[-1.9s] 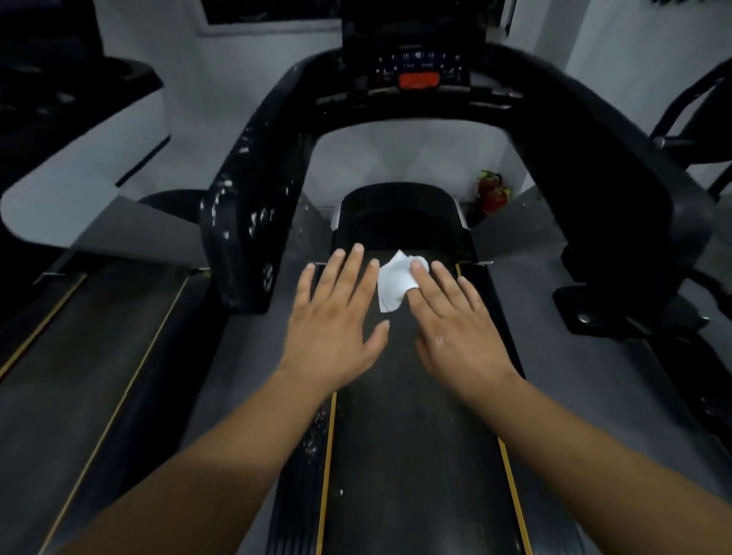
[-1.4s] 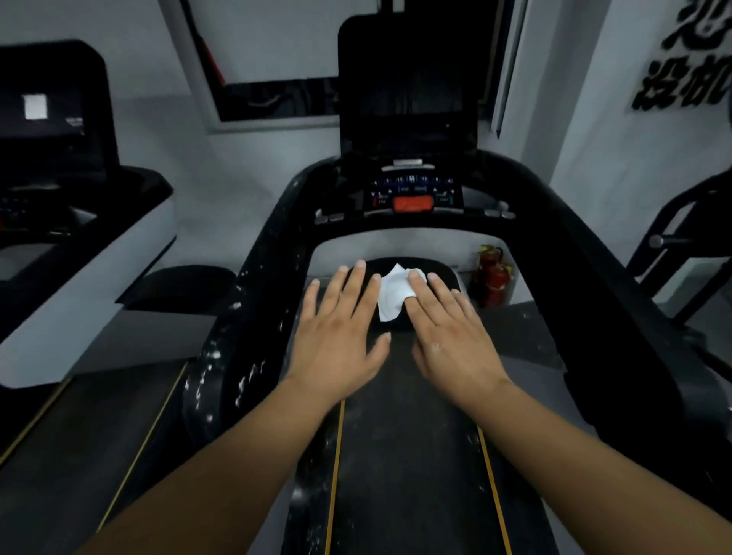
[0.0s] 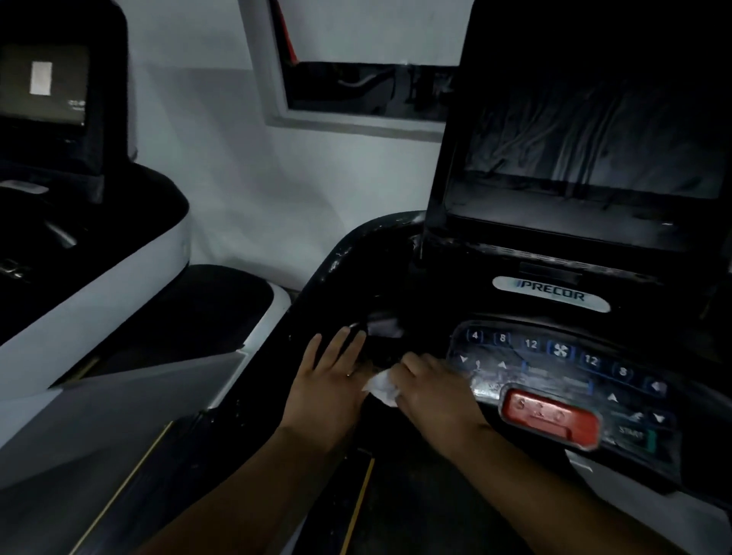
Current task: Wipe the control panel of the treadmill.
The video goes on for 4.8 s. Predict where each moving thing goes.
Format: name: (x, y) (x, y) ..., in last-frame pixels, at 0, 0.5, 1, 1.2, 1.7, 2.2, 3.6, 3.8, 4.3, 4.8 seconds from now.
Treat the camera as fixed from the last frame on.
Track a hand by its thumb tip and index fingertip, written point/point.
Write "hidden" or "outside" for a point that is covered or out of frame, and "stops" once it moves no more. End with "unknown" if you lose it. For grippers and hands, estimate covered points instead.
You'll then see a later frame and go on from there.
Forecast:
white cleaning wipe: (384, 387) (371, 365) (383, 369) (374, 375) (382, 369) (347, 368) (391, 381) (437, 383) (660, 466) outside
left hand: (362, 388)/(364, 370) (346, 371)/(344, 358) (354, 352)/(341, 370) (355, 367)/(352, 382) (324, 364)/(324, 343) (314, 374)/(317, 339) (358, 389)/(364, 355) (406, 395)/(415, 354) (612, 456)/(615, 404) (717, 492)/(718, 440)
right hand: (406, 413)/(402, 388) (404, 381)/(386, 344) (407, 340)/(410, 320) (389, 369)/(381, 348) (369, 423)/(379, 376) (341, 391)/(359, 341) (413, 410)/(390, 366) (464, 419)/(443, 369) (663, 508)/(679, 447) outside

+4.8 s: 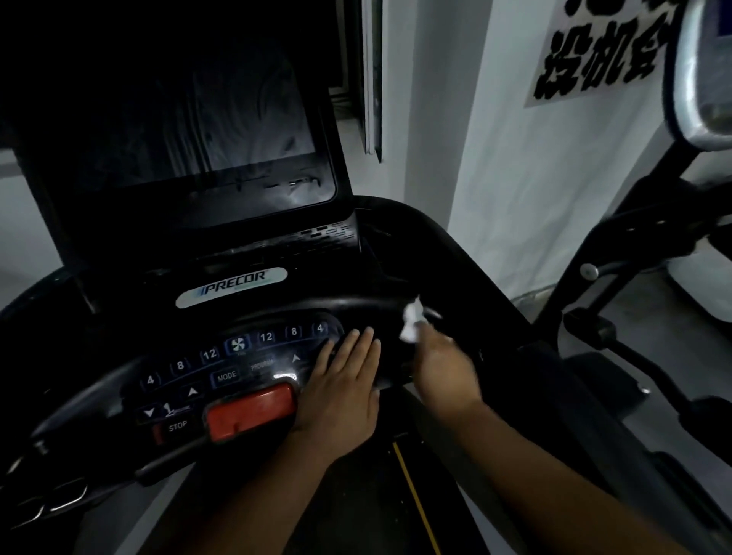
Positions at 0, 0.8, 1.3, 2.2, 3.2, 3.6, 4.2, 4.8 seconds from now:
white cleaning wipe: (413, 320) (463, 355) (433, 366) (416, 363) (205, 297) (32, 304) (13, 314) (15, 310)
left hand: (376, 387)/(372, 343) (387, 379)/(389, 342) (383, 380)/(380, 348) (387, 373)/(377, 337) (161, 319)/(150, 279) (19, 331)/(5, 291) outside outside
right hand: (423, 347)/(416, 328) (417, 356)/(432, 333) (409, 385)/(412, 351) (426, 364)/(419, 353) (220, 287)/(215, 288) (30, 271)/(53, 268) outside/(14, 293) (24, 303)/(20, 275)

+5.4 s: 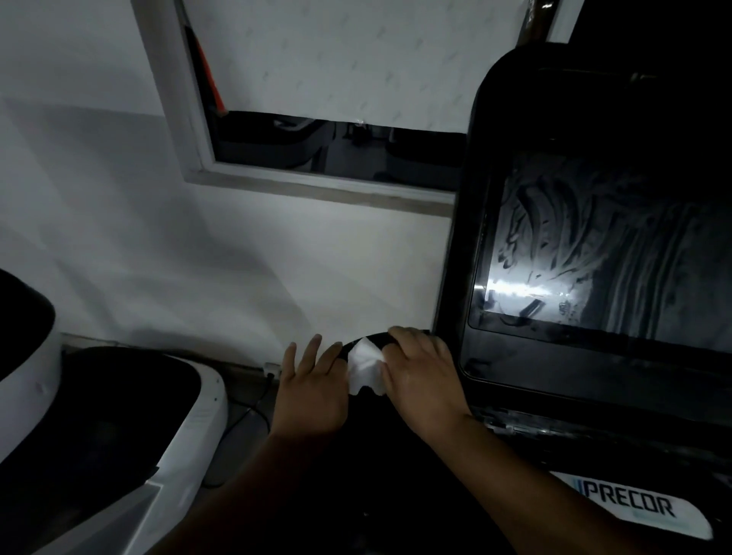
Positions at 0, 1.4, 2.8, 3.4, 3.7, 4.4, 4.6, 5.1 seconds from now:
white cleaning wipe: (366, 367) (378, 335) (401, 338) (390, 340) (407, 339) (396, 341) (342, 363) (341, 371)
left hand: (340, 383)/(336, 373) (343, 387)/(340, 361) (344, 393)/(338, 368) (346, 386)/(341, 357) (344, 388)/(338, 356) (319, 399)/(306, 381) (315, 402)/(303, 387) (292, 438)/(272, 416)
right hand: (388, 362)/(393, 361) (384, 357)/(389, 364) (356, 355)/(388, 332) (348, 354)/(357, 332) (352, 344)/(369, 328) (363, 348)/(365, 340) (317, 396)/(316, 385) (323, 402)/(317, 388)

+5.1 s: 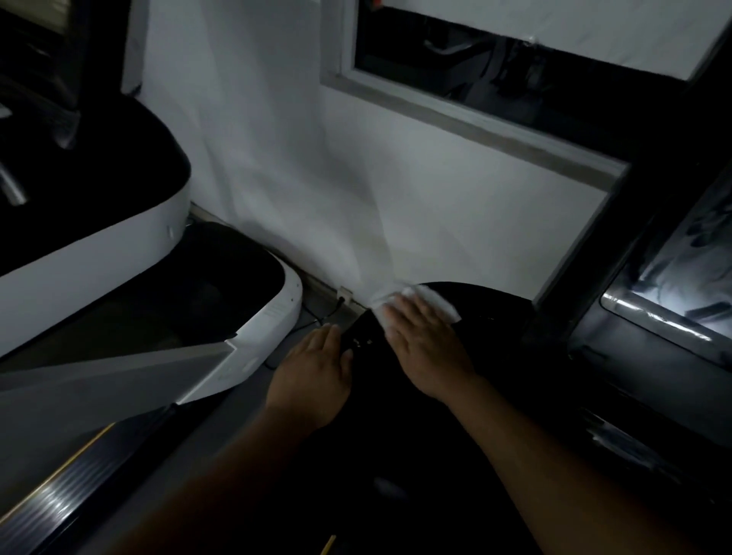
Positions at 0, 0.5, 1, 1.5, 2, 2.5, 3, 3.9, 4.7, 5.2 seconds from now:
white cleaning wipe: (416, 304) (391, 316) (337, 375) (332, 349) (283, 405) (320, 389) (327, 349) (347, 355) (327, 383) (271, 440)
left hand: (348, 345)/(336, 319) (338, 371)/(321, 340) (308, 423)/(282, 379) (270, 467)/(245, 411) (267, 459)/(242, 411) (266, 464)/(244, 412) (266, 465)/(245, 414) (267, 468)/(247, 410) (205, 539)/(187, 464) outside/(125, 534)
right hand: (388, 326)/(386, 313) (354, 345)/(353, 329) (329, 427)/(310, 380) (329, 366)/(319, 337) (287, 426)/(270, 395) (327, 411)/(325, 373) (347, 362)/(333, 327) (349, 354)/(350, 344) (321, 388)/(315, 367) (238, 458)/(251, 406)

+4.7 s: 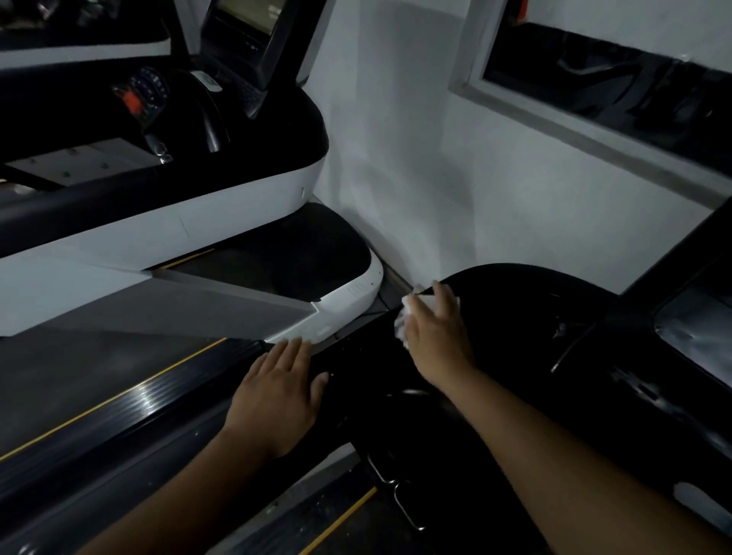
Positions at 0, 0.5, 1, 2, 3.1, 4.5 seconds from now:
white cleaning wipe: (416, 316) (370, 337) (306, 394) (303, 384) (250, 424) (225, 436)
left hand: (324, 371)/(309, 335) (279, 401)/(265, 364) (254, 419)/(253, 370) (176, 473)/(179, 427) (162, 480)/(177, 420) (163, 482)/(171, 439)
right hand: (412, 316)/(408, 302) (350, 334)/(357, 313) (286, 407)/(292, 370) (284, 394)/(305, 357) (230, 441)/(232, 421) (205, 450)/(249, 396)

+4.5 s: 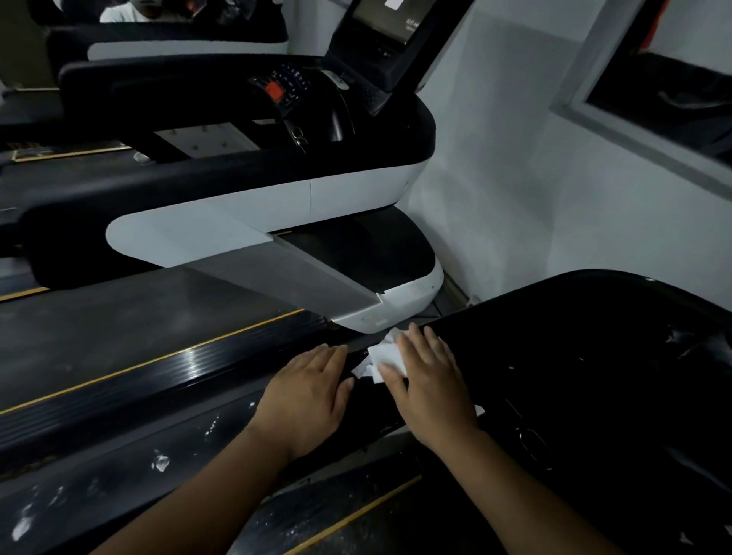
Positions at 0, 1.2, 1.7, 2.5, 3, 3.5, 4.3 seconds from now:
white cleaning wipe: (389, 358) (357, 380) (329, 407) (271, 418) (260, 443) (225, 414) (194, 447)
left hand: (348, 380)/(338, 356) (281, 405)/(272, 376) (260, 422)/(249, 387) (228, 440)/(218, 396) (171, 471)/(166, 427) (121, 489)/(122, 438) (82, 505)/(89, 452)
right hand: (385, 361)/(400, 335) (350, 398)/(352, 361) (324, 416)/(327, 373) (257, 427)/(272, 388) (242, 443)/(258, 399) (203, 419)/(236, 385) (178, 447)/(212, 401)

